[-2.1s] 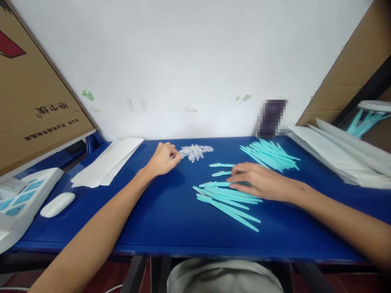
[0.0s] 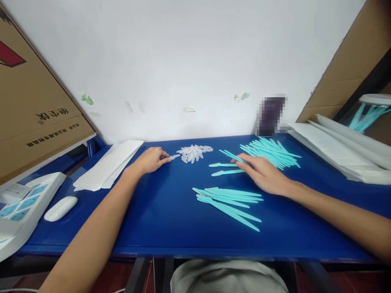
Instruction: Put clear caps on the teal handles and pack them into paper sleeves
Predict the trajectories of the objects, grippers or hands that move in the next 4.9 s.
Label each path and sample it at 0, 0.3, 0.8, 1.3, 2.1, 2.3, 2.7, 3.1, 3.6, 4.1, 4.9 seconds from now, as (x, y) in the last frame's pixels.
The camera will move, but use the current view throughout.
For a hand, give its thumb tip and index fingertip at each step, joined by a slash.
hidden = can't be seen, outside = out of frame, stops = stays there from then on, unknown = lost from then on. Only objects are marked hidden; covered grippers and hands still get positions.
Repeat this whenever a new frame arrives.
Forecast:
pair of teal handles: (239, 160) (239, 159) (238, 162) (235, 171) (230, 178) (231, 177) (227, 170) (228, 169) (227, 166) (230, 166) (230, 166)
pair of clear caps: (173, 157) (169, 163) (163, 163) (209, 177) (211, 178) (212, 177) (210, 166) (214, 165) stops
left hand: (172, 159)/(170, 159) (166, 168)/(166, 165) (164, 166)/(162, 165) (210, 180)/(211, 178) (213, 181)/(216, 180) (212, 181)/(213, 180) (212, 169)/(212, 166) (209, 165)/(209, 161) (176, 158)/(175, 161) (187, 169)/(188, 171) (181, 168)/(180, 168)
right hand: (238, 164)/(231, 166) (239, 162)/(236, 169) (238, 165)/(234, 166) (239, 174)/(227, 169) (238, 183)/(218, 178) (236, 182)/(218, 179) (227, 173)/(214, 170) (230, 171)/(221, 167) (231, 171)/(226, 168) (235, 192)/(229, 190) (237, 185)/(236, 188)

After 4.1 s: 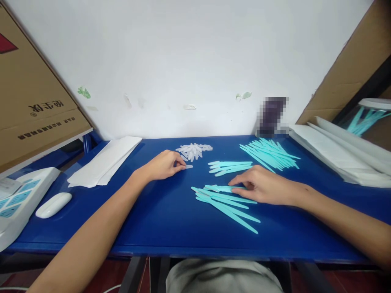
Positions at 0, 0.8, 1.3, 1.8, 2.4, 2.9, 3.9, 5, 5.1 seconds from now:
pair of teal handles: (229, 189) (228, 185) (233, 181) (235, 172) stops
pair of clear caps: (188, 167) (182, 165) (196, 171) (199, 170) (197, 165) (192, 164) (186, 168) (201, 177) (202, 178)
left hand: (186, 168)/(187, 169) (180, 166)/(178, 166) (193, 170)/(194, 171) (195, 171)/(197, 172) (189, 170)/(200, 171) (188, 166)/(197, 163) (179, 168)/(185, 164) (200, 178)/(202, 176) (201, 178)/(201, 177)
right hand: (234, 191)/(228, 189) (236, 185)/(235, 188) (241, 182)/(241, 185) (240, 175)/(245, 180) (241, 177)/(248, 180) (240, 174)/(247, 179) (239, 174)/(247, 178) (238, 175)/(242, 179) (238, 175)/(241, 179)

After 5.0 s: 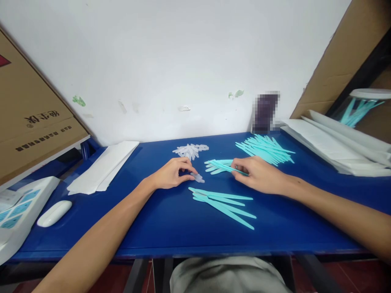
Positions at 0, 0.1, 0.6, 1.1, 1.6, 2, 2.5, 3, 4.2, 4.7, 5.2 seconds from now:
pair of teal handles: (231, 168) (231, 168) (231, 168) (231, 168) (229, 167) (231, 169) (227, 172) (226, 174) (221, 177) (222, 172) (224, 168)
pair of clear caps: (198, 177) (199, 178) (199, 176) (197, 176) (201, 176) (203, 175) (204, 178) (204, 178) (204, 179) (205, 171) (207, 168)
left hand: (197, 178)/(199, 176) (197, 178)/(198, 177) (196, 174)/(199, 173) (194, 173)/(193, 173) (195, 181)/(201, 182) (200, 178)/(200, 180) (200, 179)/(201, 179) (200, 180)/(202, 180) (203, 181)/(205, 180) (205, 171)/(198, 177) (204, 167)/(198, 174)
right hand: (234, 173)/(238, 177) (234, 173)/(237, 177) (234, 173)/(238, 177) (234, 172)/(237, 177) (235, 166)/(234, 170) (235, 170)/(226, 166) (232, 173)/(225, 173) (234, 175)/(225, 174) (230, 179)/(219, 176) (228, 174)/(217, 169) (227, 171)/(222, 169)

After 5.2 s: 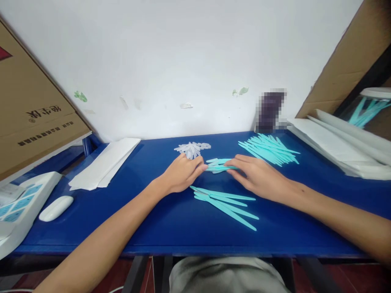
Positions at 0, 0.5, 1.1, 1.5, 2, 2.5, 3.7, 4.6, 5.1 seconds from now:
pair of teal handles: (226, 197) (226, 197) (222, 199) (224, 191) (224, 175) (228, 172) (227, 176) (232, 163) (233, 165)
pair of clear caps: hidden hidden hidden hidden hidden hidden (199, 170) (185, 172) (186, 172)
pair of teal handles: (227, 210) (227, 210) (222, 208) (220, 197) stops
left hand: (206, 166)/(199, 172) (187, 159)/(176, 168) (188, 162)/(188, 164) (187, 162)/(188, 164) (186, 160)/(189, 159) (187, 162)/(196, 161) (199, 173)/(200, 172) (185, 171)/(178, 177) (187, 166)/(193, 167)
right hand: (230, 171)/(224, 168) (231, 167)/(226, 165) (225, 223)/(225, 198) (230, 192)/(231, 194) (231, 178)/(231, 179) (233, 176)/(223, 171) (230, 180)/(223, 180) (231, 168)/(234, 173) (232, 168)/(230, 170)

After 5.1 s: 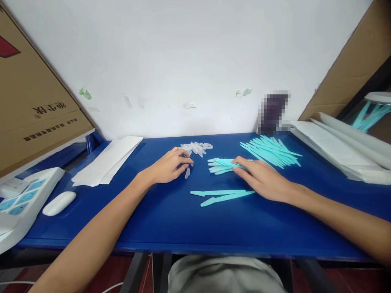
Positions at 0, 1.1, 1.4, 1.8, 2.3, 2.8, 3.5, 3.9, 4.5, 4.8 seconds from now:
pair of teal handles: (235, 165) (233, 169) (233, 169) (230, 176) (230, 178) (229, 178) (230, 178) (229, 178) (230, 171) (230, 170)
pair of clear caps: (188, 171) (194, 172) (199, 171) (207, 177) (206, 178) (206, 174) (208, 177) (209, 177) (216, 170) (217, 169)
left hand: (189, 165)/(195, 167) (195, 176)/(197, 173) (198, 173)/(200, 174) (205, 180)/(208, 180) (209, 184)/(205, 179) (206, 174)/(206, 171) (208, 176)/(212, 177) (208, 180)/(209, 177) (213, 175)/(215, 174) (216, 173)/(216, 174)
right hand: (235, 168)/(232, 170) (234, 171)/(229, 168) (234, 172)/(228, 171) (234, 178)/(223, 174) (235, 181)/(223, 177) (235, 180)/(225, 179) (235, 180)/(224, 177) (234, 181)/(224, 178) (231, 177)/(219, 171) (233, 177)/(221, 172)

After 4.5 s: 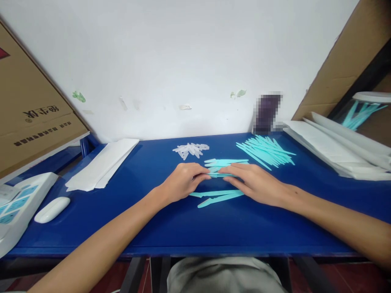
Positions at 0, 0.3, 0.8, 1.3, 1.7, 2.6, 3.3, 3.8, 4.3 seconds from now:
pair of teal handles: (226, 172) (226, 171) (225, 163) (224, 163) (227, 163) hidden hidden hidden hidden
pair of clear caps: (212, 171) (213, 170) (210, 163) (210, 162) (210, 163) hidden hidden hidden hidden
pair of teal handles: (220, 195) (220, 195) (220, 195) (220, 195) (220, 196) (218, 199) (218, 197) (217, 200) (231, 212)
pair of clear caps: hidden hidden hidden hidden hidden hidden (192, 167) (191, 169) (199, 176)
left hand: (209, 176)/(211, 175) (213, 174)/(212, 175) (198, 161)/(200, 158) (184, 158)/(187, 153) (179, 157)/(183, 153) (183, 165)/(187, 159) (187, 170)/(192, 173) (190, 173)/(191, 165) (197, 177)/(198, 177)
right hand: (227, 178)/(216, 172) (229, 178)/(218, 172) (229, 163)/(224, 160) (228, 170)/(224, 168) (228, 202)/(221, 197) (228, 203)/(217, 195) (227, 191)/(224, 192) (224, 202)/(213, 194) (238, 207)/(238, 207)

